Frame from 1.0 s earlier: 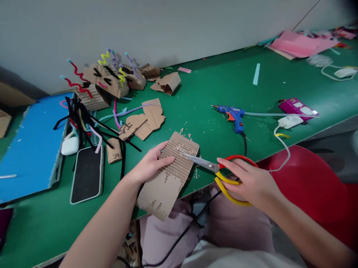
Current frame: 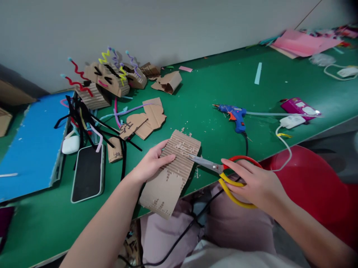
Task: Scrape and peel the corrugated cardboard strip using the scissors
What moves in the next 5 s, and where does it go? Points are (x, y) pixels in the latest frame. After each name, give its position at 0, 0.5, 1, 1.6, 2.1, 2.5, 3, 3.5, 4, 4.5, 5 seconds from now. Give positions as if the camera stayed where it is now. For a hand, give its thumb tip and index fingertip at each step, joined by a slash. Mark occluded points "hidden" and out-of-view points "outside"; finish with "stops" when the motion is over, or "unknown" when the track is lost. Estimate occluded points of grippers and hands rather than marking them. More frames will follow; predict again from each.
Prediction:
scissors with red and yellow handles: (224, 171) (222, 172) (218, 171) (221, 170) (217, 168) (222, 170) (221, 170) (218, 168) (219, 170) (214, 169) (220, 162)
left hand: (176, 155)/(178, 142) (178, 157)/(181, 144) (180, 159)/(183, 146) (179, 157)/(181, 144) (180, 160)/(182, 146) (179, 156)/(173, 136) (180, 161)/(175, 134) (181, 162)/(176, 135) (181, 161)/(171, 131) stops
right hand: (227, 177)/(224, 160) (226, 178)/(222, 162) (221, 177)/(217, 162) (223, 175)/(220, 159) (219, 174)/(215, 158) (222, 178)/(220, 157) (223, 176)/(220, 159) (220, 176)/(216, 159) (220, 176)/(217, 157) (218, 176)/(211, 160) (220, 170)/(218, 151)

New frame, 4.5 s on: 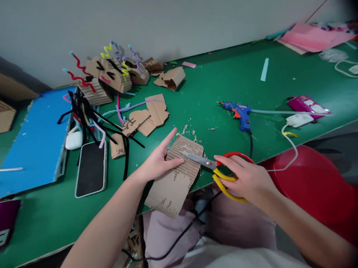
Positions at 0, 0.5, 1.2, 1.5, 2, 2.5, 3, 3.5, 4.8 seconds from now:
scissors with red and yellow handles: (218, 167) (225, 160) (223, 166) (222, 167) (233, 166) (231, 169) (227, 169) (231, 168) (225, 165)
right hand: (222, 174)/(215, 158) (223, 169)/(223, 149) (224, 173)/(222, 155) (222, 176)/(218, 158) (233, 173)/(229, 153) (233, 174)/(229, 156) (228, 176)/(224, 159) (230, 176)/(227, 156) (224, 173)/(221, 152)

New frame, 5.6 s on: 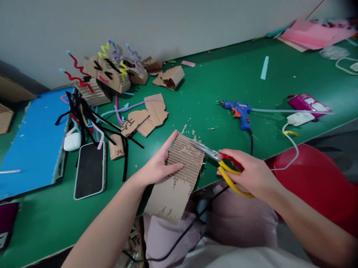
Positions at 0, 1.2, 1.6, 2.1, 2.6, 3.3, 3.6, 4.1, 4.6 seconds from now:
scissors with red and yellow handles: (223, 160) (226, 168) (224, 164) (228, 166) (227, 166) (228, 166) (222, 164) (219, 165) (223, 165)
right hand: (221, 170)/(220, 153) (226, 174)/(222, 157) (224, 172)/(222, 154) (228, 173)/(225, 153) (228, 172)/(225, 154) (227, 173)/(225, 152) (222, 170)/(219, 153) (219, 172)/(215, 155) (223, 173)/(220, 152)

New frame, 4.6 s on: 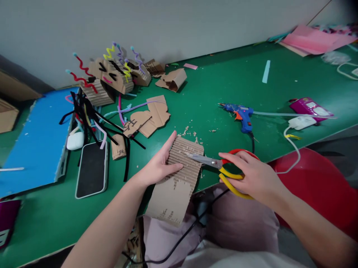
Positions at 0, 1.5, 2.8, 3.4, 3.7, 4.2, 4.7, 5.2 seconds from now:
scissors with red and yellow handles: (224, 167) (220, 164) (213, 167) (237, 166) (240, 169) (236, 170) (235, 169) (239, 171)
right hand: (224, 175)/(221, 154) (217, 175)/(216, 152) (214, 176)/(210, 155) (235, 176)/(234, 153) (240, 177)/(236, 157) (237, 176)/(233, 157) (235, 174)/(233, 157) (238, 177)/(235, 158)

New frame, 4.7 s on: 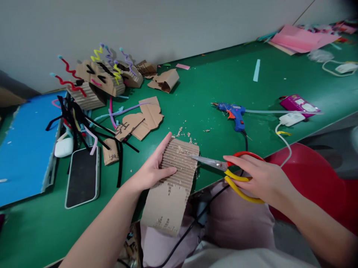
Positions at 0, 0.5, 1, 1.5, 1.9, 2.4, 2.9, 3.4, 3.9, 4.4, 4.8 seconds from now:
scissors with red and yellow handles: (229, 168) (233, 170) (233, 163) (227, 168) (223, 167) (226, 165) (219, 166) (220, 167) (228, 162) (231, 168) (223, 166)
right hand: (230, 174)/(227, 156) (232, 176)/(229, 157) (231, 173)/(230, 153) (227, 175)/(224, 156) (222, 174)/(219, 156) (224, 174)/(221, 152) (218, 173)/(214, 155) (219, 174)/(216, 155) (224, 173)/(224, 151) (230, 175)/(227, 156) (222, 173)/(220, 156)

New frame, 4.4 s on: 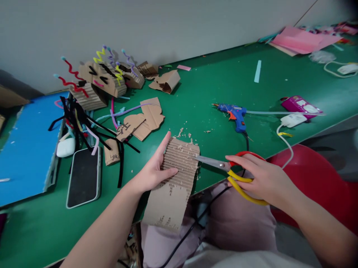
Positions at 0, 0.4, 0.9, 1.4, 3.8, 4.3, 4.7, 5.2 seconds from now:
scissors with red and yellow handles: (232, 169) (223, 167) (225, 167) (223, 162) (222, 163) (214, 162) (214, 165) (222, 166)
right hand: (231, 176)/(228, 157) (223, 174)/(220, 157) (224, 175)/(222, 154) (221, 171)/(220, 152) (219, 173)/(219, 151) (213, 170)/(211, 151) (214, 172)/(211, 153) (220, 174)/(218, 153)

